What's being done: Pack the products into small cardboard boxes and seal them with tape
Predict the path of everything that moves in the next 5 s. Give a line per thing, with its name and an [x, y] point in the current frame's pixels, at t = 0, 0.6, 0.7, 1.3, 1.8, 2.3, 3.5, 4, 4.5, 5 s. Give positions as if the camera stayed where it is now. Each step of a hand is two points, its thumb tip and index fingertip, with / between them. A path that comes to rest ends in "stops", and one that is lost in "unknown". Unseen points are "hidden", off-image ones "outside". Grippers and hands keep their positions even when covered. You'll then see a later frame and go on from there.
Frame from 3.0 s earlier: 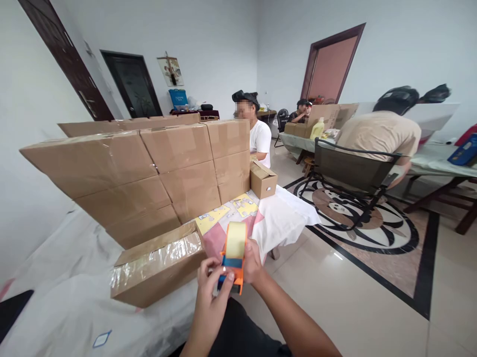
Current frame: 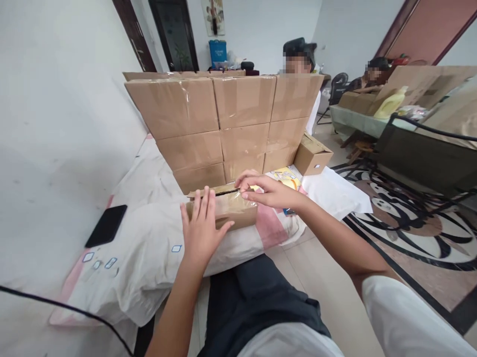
small cardboard box: [222, 207] [226, 207] [225, 207] [226, 208] [224, 205] [224, 205] [227, 203] [227, 210] [231, 211] [232, 213]
small white label sticker: hidden hidden hidden hidden hidden hidden hidden [290, 174] [277, 214] [271, 216]
left hand: [230, 220]/[212, 194] [226, 217]/[215, 194] [226, 218]/[220, 197] [227, 218]/[223, 202] [227, 216]/[224, 200] [226, 217]/[224, 201] [227, 216]/[225, 200] [221, 225]/[221, 209] stops
right hand: [241, 197]/[246, 200] [217, 192]/[221, 191] [217, 192]/[221, 191] [215, 194]/[222, 192] [280, 156]/[280, 159] [292, 177]/[294, 176] [288, 174]/[289, 174] [285, 180]/[281, 177] [266, 224]/[262, 225] [259, 224]/[257, 216]

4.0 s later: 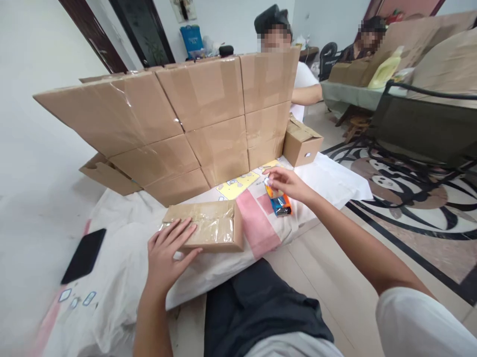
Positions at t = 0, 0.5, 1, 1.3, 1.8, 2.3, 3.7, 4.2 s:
small cardboard box: [203, 226] [203, 227] [205, 230] [206, 232] [199, 237] [198, 231] [299, 139] [303, 140]
small white label sticker: [265, 178] [248, 231] [242, 234] [237, 244] [228, 260] [223, 264] [316, 146] [308, 146]
left hand: [199, 244]/[196, 226] [199, 246]/[197, 227] [199, 247]/[197, 228] [202, 253]/[195, 231] [223, 263]/[188, 262] [218, 266]/[188, 254] [317, 145]/[309, 137] [150, 194]/[144, 193]
right hand: [267, 182]/[263, 177] [250, 234]/[245, 236] [243, 235]/[239, 227] [239, 246]/[235, 215] [228, 268]/[230, 241] [225, 266]/[231, 246] [318, 165]/[323, 159] [229, 235]/[230, 240]

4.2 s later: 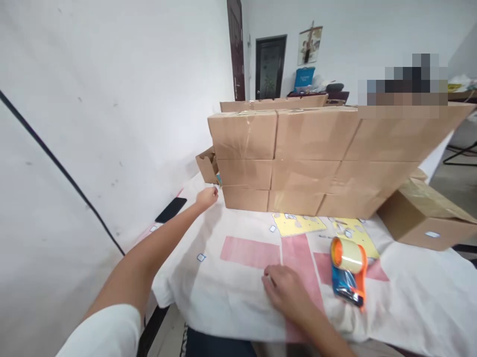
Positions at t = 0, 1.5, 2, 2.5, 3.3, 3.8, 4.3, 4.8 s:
small cardboard box: [208, 165] [273, 249] [269, 245] [265, 241] [268, 245] [263, 247] [262, 249] [267, 239]
light blue product packet: [218, 179] [218, 179] [216, 179] [212, 171] [271, 252] [284, 252] [278, 250] [271, 247]
left hand: [223, 194]/[219, 192] [220, 227]/[226, 218] [215, 168]/[213, 169] [180, 161]/[179, 162] [248, 244]/[267, 244] [293, 273]/[286, 263] [286, 267]/[292, 246] [232, 238]/[238, 205]

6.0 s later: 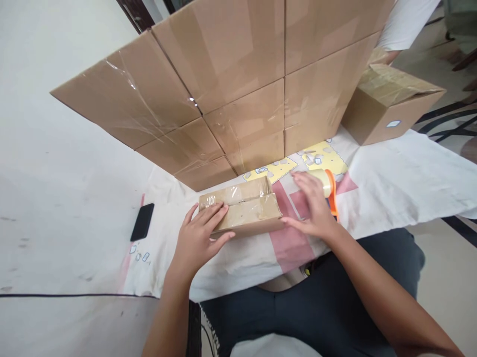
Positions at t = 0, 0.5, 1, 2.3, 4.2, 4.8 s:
orange and blue tape dispenser: [325, 190] [321, 197] [333, 205] [333, 196] [332, 189] [332, 189]
left hand: [231, 231]/[230, 207] [235, 231]/[235, 206] [334, 223]/[324, 212] [340, 222]/[329, 231] unknown
right hand: [280, 216]/[292, 178] [311, 198]/[313, 189] [345, 193]/[326, 193] [364, 189]/[332, 202] [362, 183]/[365, 178] [254, 252]/[261, 254]

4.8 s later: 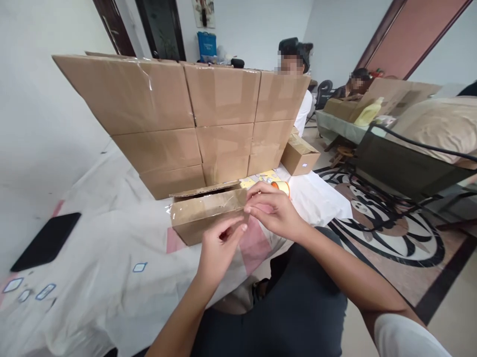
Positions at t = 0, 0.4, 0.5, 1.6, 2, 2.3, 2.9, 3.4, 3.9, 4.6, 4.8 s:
strip of clear tape: [246, 215] [238, 184] [236, 186] [228, 209] [228, 207] [228, 207] [220, 199] [223, 201] stops
left hand: [243, 226]/[243, 222] [202, 206]/[202, 190] [209, 207]/[208, 188] [219, 213]/[214, 198] [219, 213]/[216, 199] [219, 213]/[217, 199] [219, 214]/[217, 201] [219, 213]/[218, 199] [219, 216]/[220, 203] stops
right hand: [247, 207]/[248, 214] [244, 179]/[252, 174] [239, 184]/[247, 177] [229, 214]/[225, 211] [230, 215]/[224, 203] [230, 215]/[224, 201] [219, 189]/[221, 192] [218, 192]/[223, 197] [221, 191]/[224, 192] [220, 193]/[214, 198] [227, 190]/[219, 195]

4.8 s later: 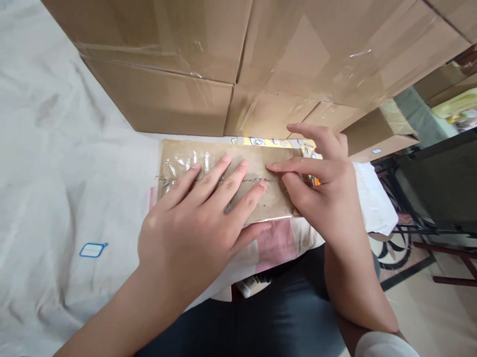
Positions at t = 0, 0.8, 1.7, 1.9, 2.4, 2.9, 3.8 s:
small cardboard box: [230, 181] [230, 183] [243, 185] [246, 183] [262, 198] [269, 195] [281, 199]
left hand: [260, 221]/[262, 190] [260, 219]/[261, 187] [253, 218]/[270, 181] [256, 218]/[285, 201] [259, 220]/[302, 210] [269, 221]/[309, 201] [271, 223]/[308, 199]
right hand: [288, 166]/[269, 173] [270, 217]/[274, 151] [290, 204]/[312, 142] [292, 201]/[313, 143] [381, 150]/[363, 151] [321, 160]/[318, 156] [333, 158]/[331, 159]

